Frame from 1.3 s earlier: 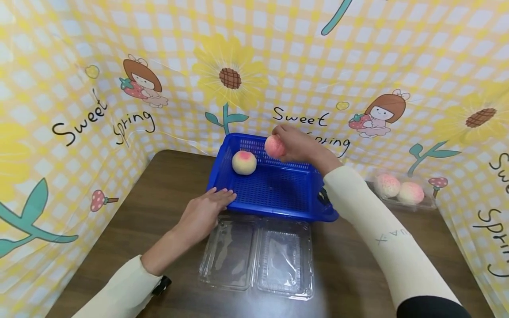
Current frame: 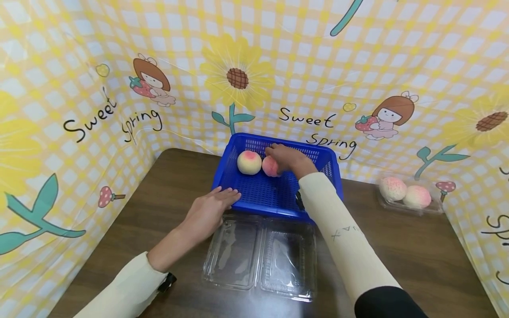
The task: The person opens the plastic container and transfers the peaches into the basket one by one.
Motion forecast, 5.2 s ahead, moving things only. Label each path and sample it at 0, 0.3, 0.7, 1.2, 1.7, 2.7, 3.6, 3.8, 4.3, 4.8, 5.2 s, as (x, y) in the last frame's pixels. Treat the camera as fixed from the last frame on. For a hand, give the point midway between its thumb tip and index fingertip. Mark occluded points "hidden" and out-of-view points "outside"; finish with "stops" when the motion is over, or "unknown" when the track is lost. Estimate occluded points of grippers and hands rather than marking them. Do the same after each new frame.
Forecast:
clear plastic clamshell container: (260, 258) (260, 258) (260, 258) (260, 258) (260, 258) (265, 254) (259, 256) (248, 254) (195, 238) (172, 233) (167, 231)
left hand: (222, 200) (223, 200) (222, 200) (223, 200) (225, 198) (206, 245) (200, 245) (189, 241) (140, 232) (121, 222) (121, 221)
right hand: (262, 164) (262, 164) (263, 163) (284, 164) (327, 186) (310, 256) (301, 265) (290, 265) (235, 252) (209, 241) (206, 236)

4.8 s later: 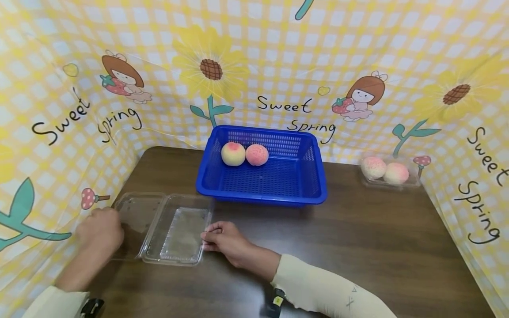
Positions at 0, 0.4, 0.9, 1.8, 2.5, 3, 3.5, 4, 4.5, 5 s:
clear plastic clamshell container: (388, 171) (388, 171) (388, 171) (388, 171) (388, 171) (388, 171) (388, 172) (387, 174) (380, 179) (371, 187)
pink and cream peach: (396, 173) (396, 173) (396, 173) (396, 173) (396, 173) (397, 173) (395, 175) (395, 178) (388, 181) (381, 191)
pink and cream peach: (374, 168) (374, 168) (374, 168) (374, 168) (374, 168) (374, 168) (373, 168) (373, 170) (364, 174) (356, 186)
left hand: (105, 223) (105, 222) (131, 201) (213, 190) (212, 192) stops
right hand: (196, 234) (192, 229) (227, 225) (379, 167) (404, 178) (407, 184) (401, 183) (402, 186) (396, 191) (388, 200)

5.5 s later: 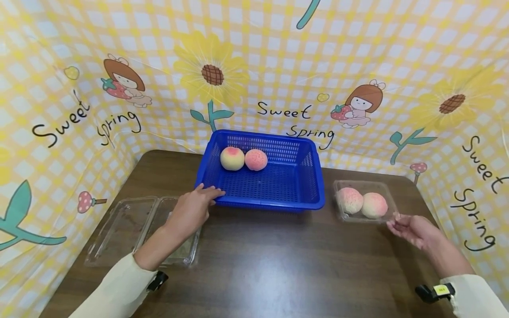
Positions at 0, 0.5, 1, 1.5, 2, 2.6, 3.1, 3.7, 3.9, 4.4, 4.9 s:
clear plastic clamshell container: (364, 201) (355, 212) (356, 215) (356, 214) (357, 214) (351, 239) (312, 246) (281, 243) stops
pink and cream peach: (375, 205) (365, 214) (365, 216) (365, 215) (366, 216) (361, 243) (324, 250) (294, 246) stops
pink and cream peach: (349, 201) (339, 211) (340, 214) (340, 214) (341, 214) (332, 238) (294, 242) (265, 240) (262, 241) stops
left hand: (209, 197) (210, 196) (283, 223) (316, 223) (323, 222) (312, 245) (267, 248) (239, 245) (236, 247) (251, 234) (284, 256)
right hand: (381, 215) (374, 223) (376, 213) (366, 202) (369, 204) (365, 231) (333, 242) (304, 239) (301, 239) (303, 245) (304, 257)

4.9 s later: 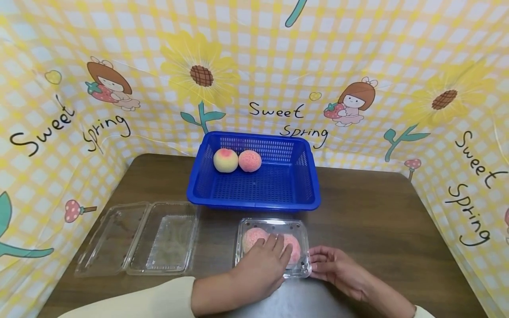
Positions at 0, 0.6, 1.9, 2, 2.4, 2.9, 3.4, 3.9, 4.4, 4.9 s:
clear plastic clamshell container: (273, 248) (272, 249) (272, 249) (272, 249) (274, 247) (283, 253) (271, 252) (266, 251) stops
pink and cream peach: (289, 249) (288, 250) (288, 249) (288, 249) (290, 248) (293, 243) (277, 240) (270, 237) stops
pink and cream peach: (255, 242) (255, 243) (255, 242) (255, 242) (256, 241) (270, 258) hidden hidden hidden (268, 260)
left hand: (279, 259) (278, 255) (281, 254) (280, 254) (277, 257) (257, 266) (261, 273) (266, 277) (264, 277) (259, 267)
right hand: (300, 259) (298, 261) (296, 264) (296, 264) (300, 259) (309, 240) (300, 248) (286, 265) stops

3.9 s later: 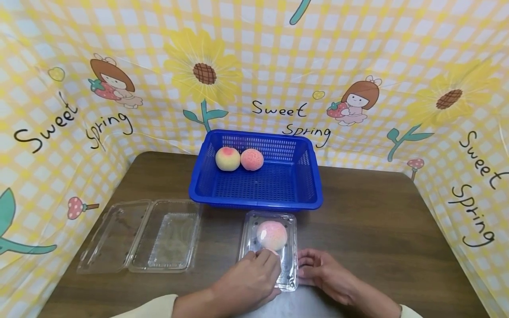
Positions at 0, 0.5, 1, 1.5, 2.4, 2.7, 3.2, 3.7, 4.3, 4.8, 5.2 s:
clear plastic clamshell container: (268, 250) (268, 250) (268, 249) (269, 249) (270, 251) (273, 251) (264, 252) (254, 251) (254, 247) stops
pink and cream peach: (272, 236) (272, 235) (272, 234) (272, 233) (273, 235) (277, 237) (282, 239) (282, 239) (282, 233) stops
pink and cream peach: hidden hidden (270, 259) (270, 260) (272, 264) (275, 268) (279, 270) (281, 271) (280, 264) stops
left hand: (268, 276) (266, 276) (261, 266) (259, 265) (261, 268) (254, 272) (224, 273) (214, 275) (210, 269) (212, 274) (223, 283)
right hand: (288, 264) (288, 268) (288, 266) (287, 268) (288, 273) (295, 274) (299, 275) (300, 275) (299, 268) (300, 264) (298, 243)

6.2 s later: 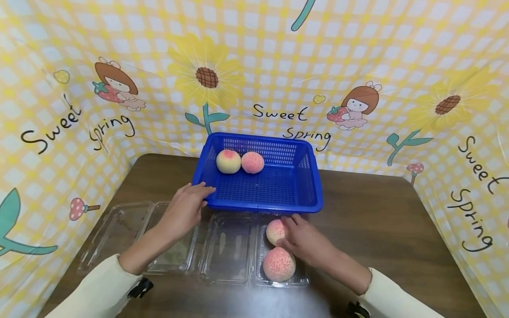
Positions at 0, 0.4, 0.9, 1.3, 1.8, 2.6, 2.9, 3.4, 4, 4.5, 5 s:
pink and cream peach: (279, 232) (279, 233) (278, 230) (281, 230) (297, 218) (270, 163) (263, 156) (247, 149) (229, 161) (228, 166) (223, 174)
right hand: (270, 229) (269, 227) (270, 226) (274, 226) (289, 217) (262, 161) (254, 153) (238, 147) (224, 158) (217, 164) (212, 171)

